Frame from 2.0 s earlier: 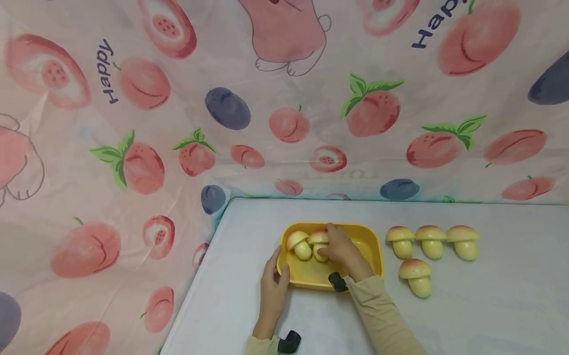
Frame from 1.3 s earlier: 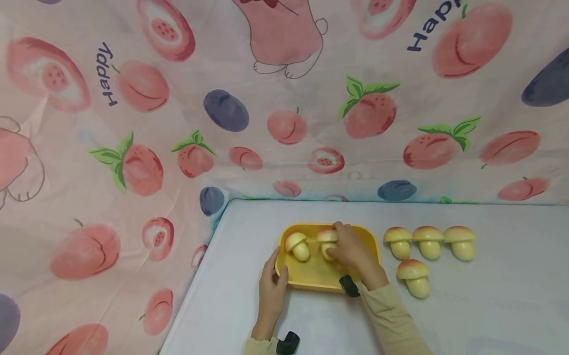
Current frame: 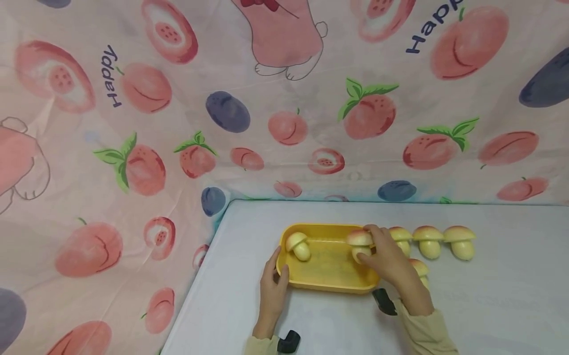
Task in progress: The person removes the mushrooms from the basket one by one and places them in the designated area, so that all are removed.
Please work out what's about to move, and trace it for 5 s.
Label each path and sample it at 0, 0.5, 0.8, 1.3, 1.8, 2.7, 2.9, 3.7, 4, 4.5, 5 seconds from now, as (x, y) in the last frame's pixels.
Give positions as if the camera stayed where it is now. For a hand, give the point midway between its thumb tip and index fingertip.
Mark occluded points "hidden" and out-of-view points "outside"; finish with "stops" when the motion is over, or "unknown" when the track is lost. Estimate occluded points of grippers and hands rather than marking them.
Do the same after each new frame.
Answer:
yellow toy mushroom with reddish cap: (360, 244) (367, 243) (372, 244) (385, 246) (399, 252) (430, 255) (438, 256) (448, 262) (447, 265) (445, 268) (443, 272)
right hand: (360, 242) (368, 243) (374, 244) (385, 246) (401, 251) (432, 253) (440, 253) (451, 260) (450, 264) (449, 266) (447, 271)

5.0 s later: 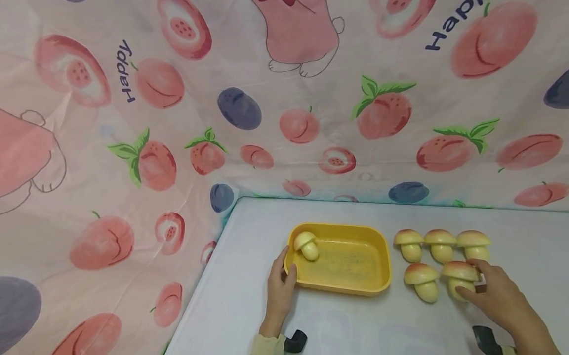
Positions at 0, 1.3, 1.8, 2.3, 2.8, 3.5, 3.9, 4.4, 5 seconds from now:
right hand: (460, 276) (463, 276) (468, 273) (456, 262) (436, 254) (411, 249) (399, 247) (387, 244) (372, 243)

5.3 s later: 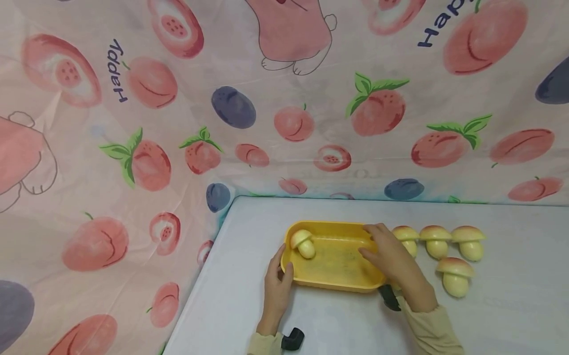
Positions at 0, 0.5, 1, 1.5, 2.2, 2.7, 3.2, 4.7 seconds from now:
right hand: (361, 240) (353, 239) (344, 238) (336, 237) (326, 236) (320, 237) (313, 237) (302, 244)

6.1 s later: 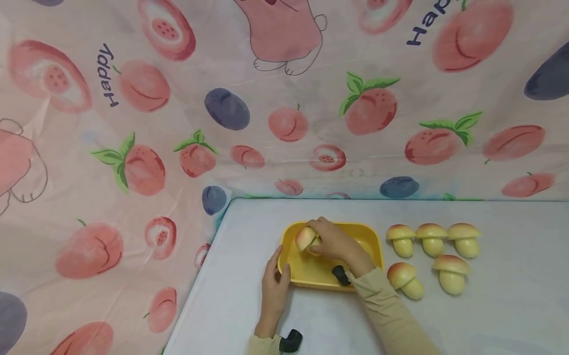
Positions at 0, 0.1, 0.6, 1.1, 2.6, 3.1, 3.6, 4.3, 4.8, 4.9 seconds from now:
yellow toy mushroom with reddish cap: (309, 240) (310, 239) (319, 237) (331, 235) (373, 234) (397, 235) (420, 240) (445, 242) (462, 244) (465, 245)
right hand: (309, 238) (310, 237) (321, 236) (332, 234) (373, 232) (396, 233) (419, 240) (444, 242) (461, 241) (464, 242)

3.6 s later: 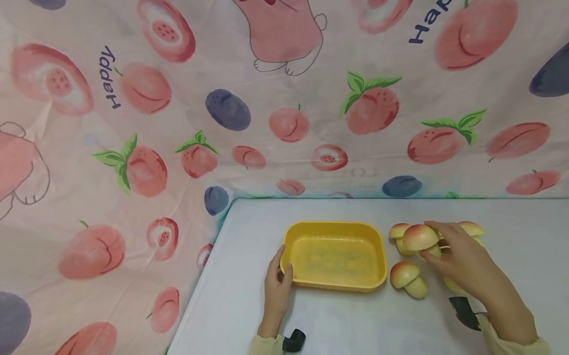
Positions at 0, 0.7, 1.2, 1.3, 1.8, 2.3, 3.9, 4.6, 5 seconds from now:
yellow toy mushroom with reddish cap: (423, 241) (449, 242) (466, 244) (469, 245) (480, 250) (488, 257) (485, 270) stops
right hand: (422, 241) (448, 242) (465, 242) (468, 243) (480, 249) (489, 254) (487, 268) unknown

